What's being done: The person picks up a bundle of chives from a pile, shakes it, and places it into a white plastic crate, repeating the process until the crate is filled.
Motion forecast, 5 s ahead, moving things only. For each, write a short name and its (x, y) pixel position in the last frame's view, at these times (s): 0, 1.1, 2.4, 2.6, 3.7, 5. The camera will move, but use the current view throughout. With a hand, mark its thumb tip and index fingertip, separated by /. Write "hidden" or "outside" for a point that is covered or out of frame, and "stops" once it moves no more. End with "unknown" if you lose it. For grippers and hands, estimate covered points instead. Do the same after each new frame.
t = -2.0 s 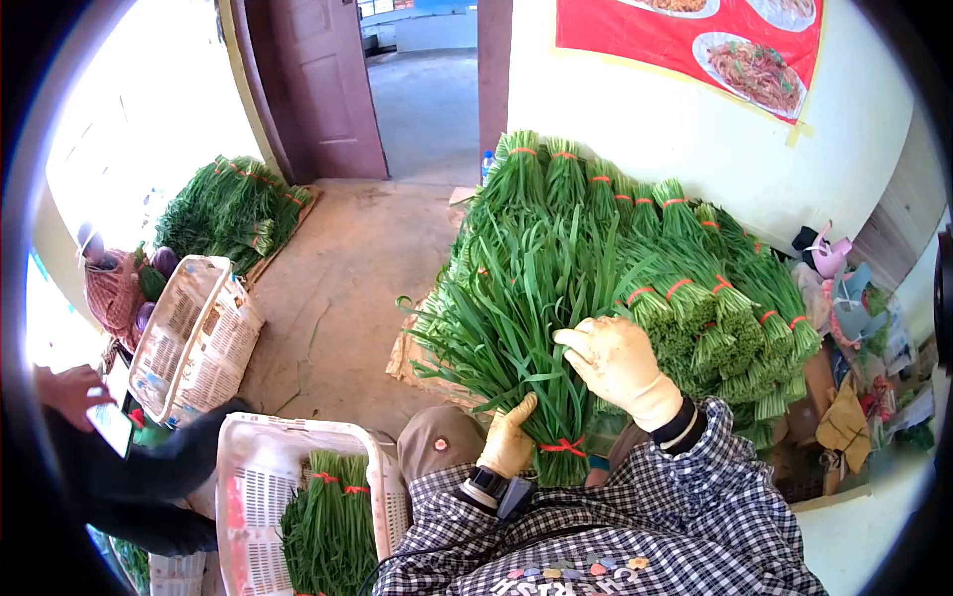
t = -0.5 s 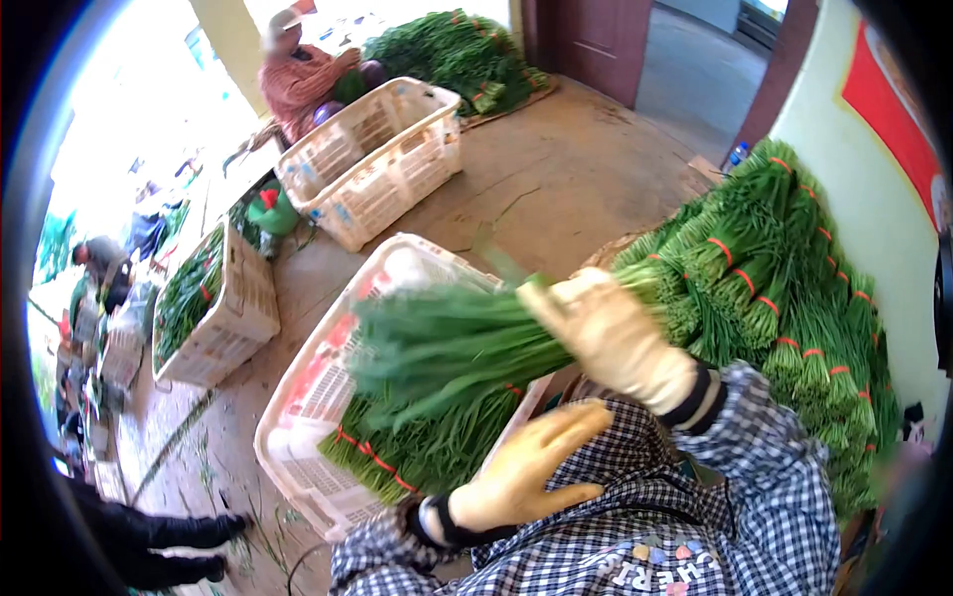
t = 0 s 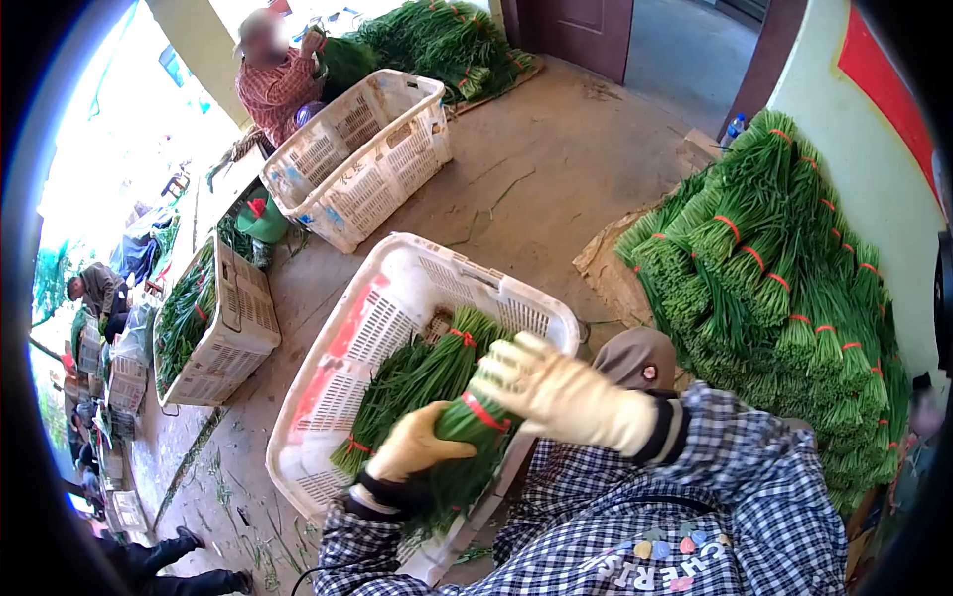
chive bundle with red band: (466, 444) (416, 362) (406, 364) stops
chive bundle with red band: (739, 209) (739, 209) (754, 207) (776, 250) (768, 298) (776, 296)
left hand: (472, 447)/(459, 407) (435, 350)/(412, 329) (593, 346)/(591, 310) (694, 331)/(691, 310) (749, 355)/(753, 333) (753, 363)/(745, 326)
right hand: (518, 407)/(481, 375) (696, 376)/(696, 348) (738, 241)/(735, 235) (780, 315)/(766, 301) (816, 272)/(818, 253) (861, 297)/(851, 292)

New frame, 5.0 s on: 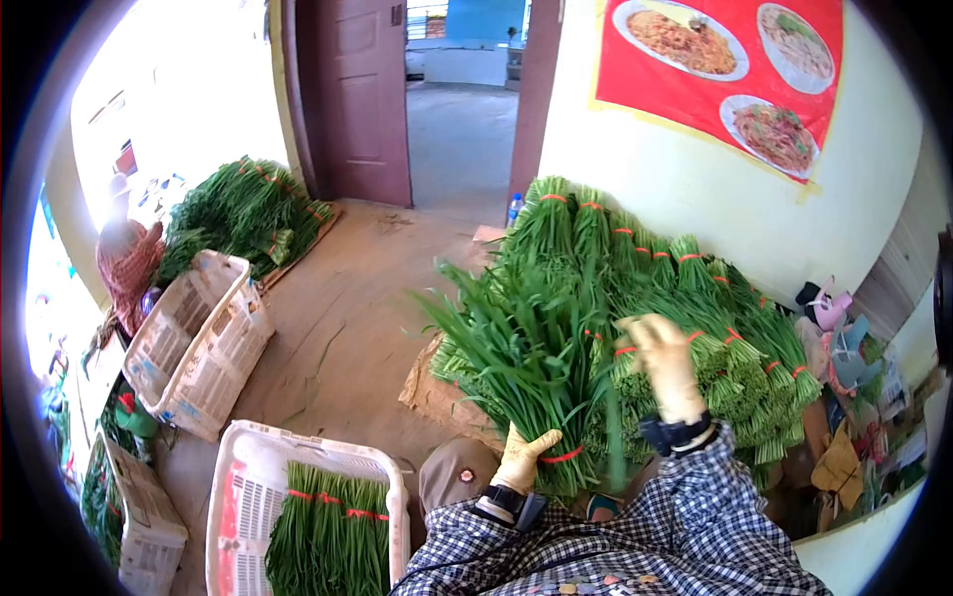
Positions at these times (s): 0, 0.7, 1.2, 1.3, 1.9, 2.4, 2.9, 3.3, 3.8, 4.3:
chive bundle with red band: (536, 372) (547, 383) (507, 382) (470, 392) (233, 540) (241, 536) (223, 566) (224, 542) (268, 521) (263, 522)
left hand: (557, 430)/(539, 402) (568, 432)/(540, 405) (543, 426)/(514, 402) (507, 417)/(496, 396) (237, 532)/(236, 507) (271, 534)/(268, 518) (331, 536)/(311, 524) (304, 507)/(287, 497) (327, 498)/(308, 493) (315, 512)/(280, 496)
right hand: (629, 323)/(620, 323) (584, 370)/(579, 357) (607, 362)/(608, 333) (622, 371)/(603, 344) (515, 426)/(513, 394) (288, 494)/(255, 481) (246, 546)/(220, 539) (249, 517)/(224, 514) (274, 478)/(256, 475) (280, 479)/(269, 480)

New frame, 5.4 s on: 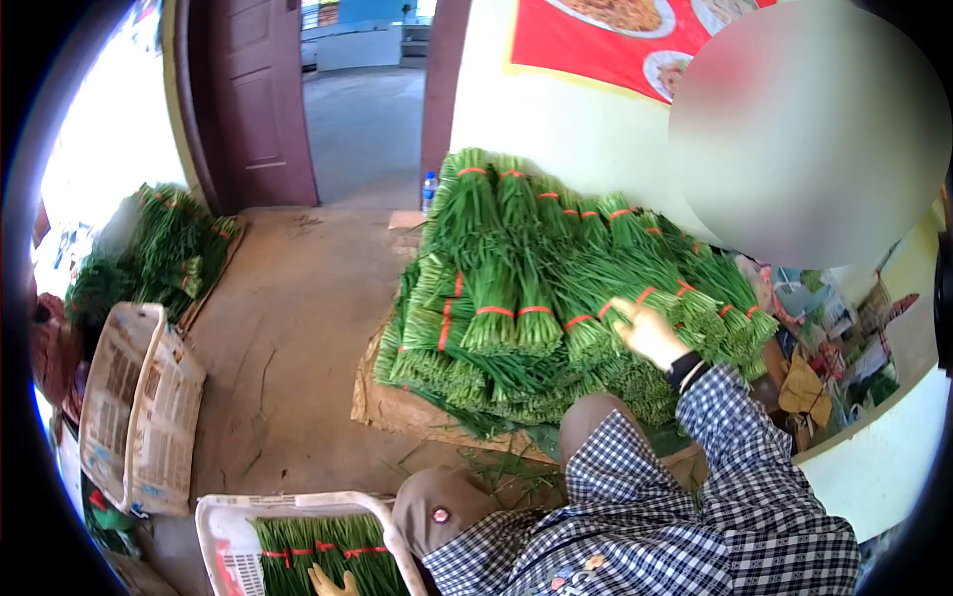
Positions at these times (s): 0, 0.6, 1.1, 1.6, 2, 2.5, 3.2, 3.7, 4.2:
chive bundle with red band: (667, 277) (674, 273) (710, 289) (614, 360) (506, 398) (502, 386) (514, 386) (508, 385) (493, 388)
left hand: (348, 573)/(315, 564) (404, 538)/(375, 518) (467, 477)/(451, 444) (589, 399)/(587, 388) (533, 424)/(533, 404) (538, 425)/(527, 402) (542, 426)/(533, 404) (542, 426)/(529, 405) (537, 428)/(515, 402)
right hand: (616, 323)/(614, 298) (674, 300)/(690, 291) (728, 307)/(716, 313) (655, 438)/(629, 398) (572, 388)/(557, 369) (505, 398)/(478, 394) (545, 368)/(541, 353) (529, 383)/(533, 378) (575, 381)/(548, 372)

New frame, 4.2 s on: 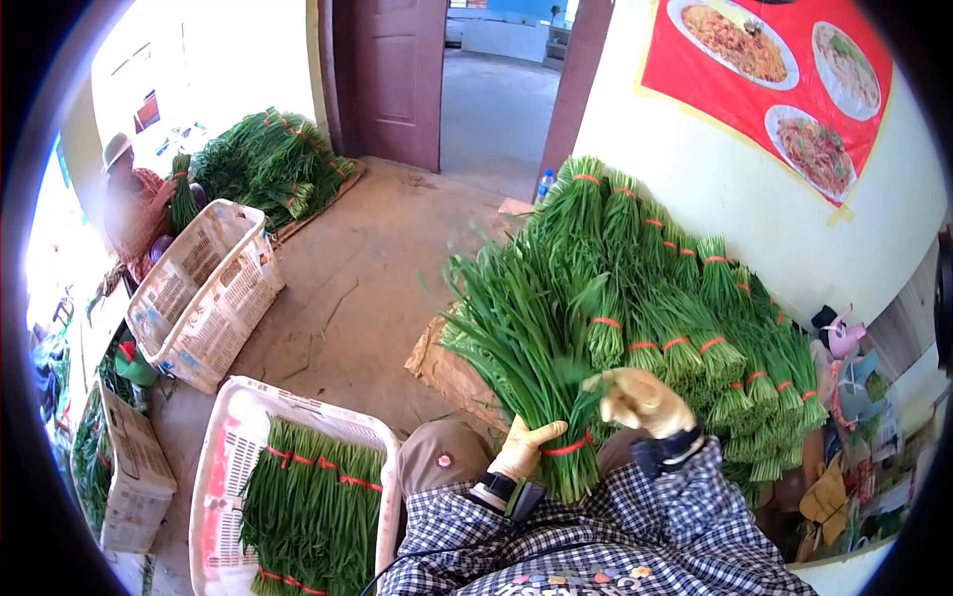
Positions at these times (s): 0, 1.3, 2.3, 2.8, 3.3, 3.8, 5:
chive bundle with red band: (536, 365) (477, 412) (353, 565) (363, 566) (359, 552) hidden hidden
chive bundle with red band: (700, 326) (700, 326) (700, 326) (700, 326) (700, 326) (700, 326) (713, 351)
left hand: (562, 422)/(554, 393) (530, 402)/(526, 381) outside/(336, 573) outside/(344, 579) (369, 568)/(339, 540) (367, 530)/(364, 514) (587, 436)/(582, 414)
right hand: (610, 384)/(590, 368) (550, 440)/(544, 415) (429, 468)/(430, 441) (434, 459)/(434, 437) (464, 461)/(454, 439) (609, 438)/(603, 410) (738, 382)/(734, 365)

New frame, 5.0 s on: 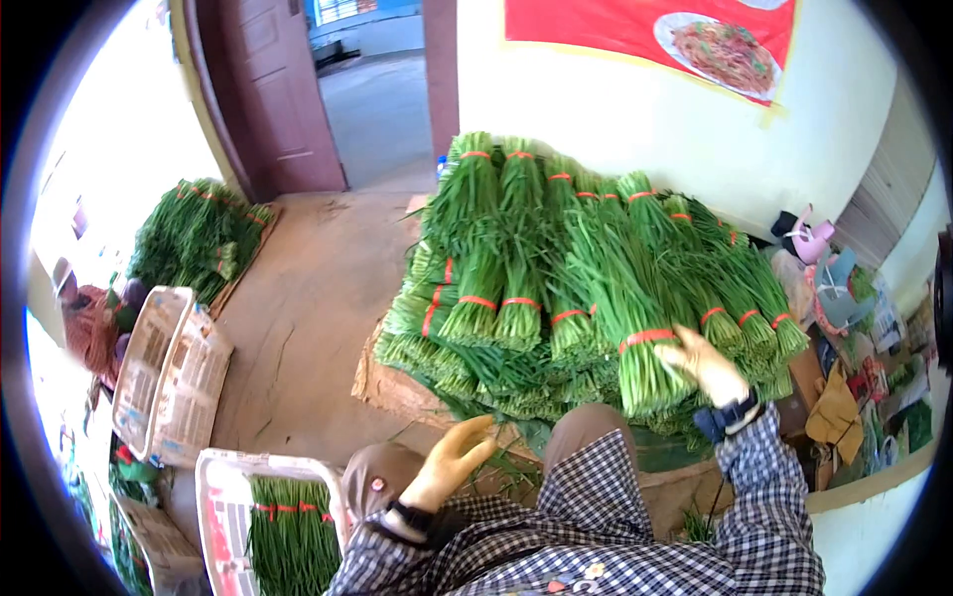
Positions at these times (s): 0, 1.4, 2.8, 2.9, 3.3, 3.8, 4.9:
chive bundle with red band: (630, 310) (360, 411) (389, 395) (387, 393) (392, 402) (459, 391) (507, 400)
left hand: (489, 443)/(487, 418) (425, 451)/(411, 416) (440, 440)/(423, 418) (436, 439)/(420, 418) (454, 446)/(445, 425) (428, 433)/(438, 416) (474, 438)/(463, 416)
right hand: (659, 346)/(663, 319) (384, 444)/(404, 352) (391, 487)/(382, 480) (434, 552)/(412, 523) (424, 440)/(440, 376) (454, 356)/(440, 319) (535, 340)/(519, 321)

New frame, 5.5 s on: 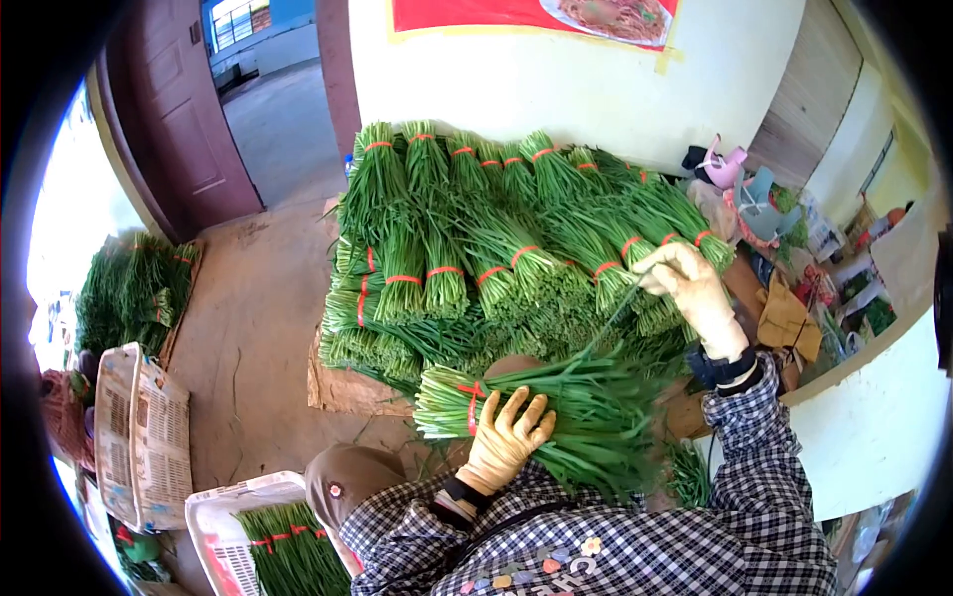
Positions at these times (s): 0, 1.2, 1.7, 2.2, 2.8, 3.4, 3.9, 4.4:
chive bundle with red band: (543, 414) (562, 418) (560, 415) (549, 386) (360, 387) (325, 430) (223, 549) outside
left hand: (529, 429)/(551, 410) (522, 433)/(549, 406) (530, 425)/(553, 400) (477, 392)/(485, 377) (391, 425)/(377, 397) (313, 448)/(309, 414) (252, 583)/(237, 550) outside
right hand: (656, 260)/(648, 262) (579, 340)/(585, 337) (594, 270)/(604, 271) (665, 436)/(669, 401) (429, 347)/(425, 303) (388, 474)/(379, 446) (287, 564)/(269, 515) (324, 534)/(312, 508)

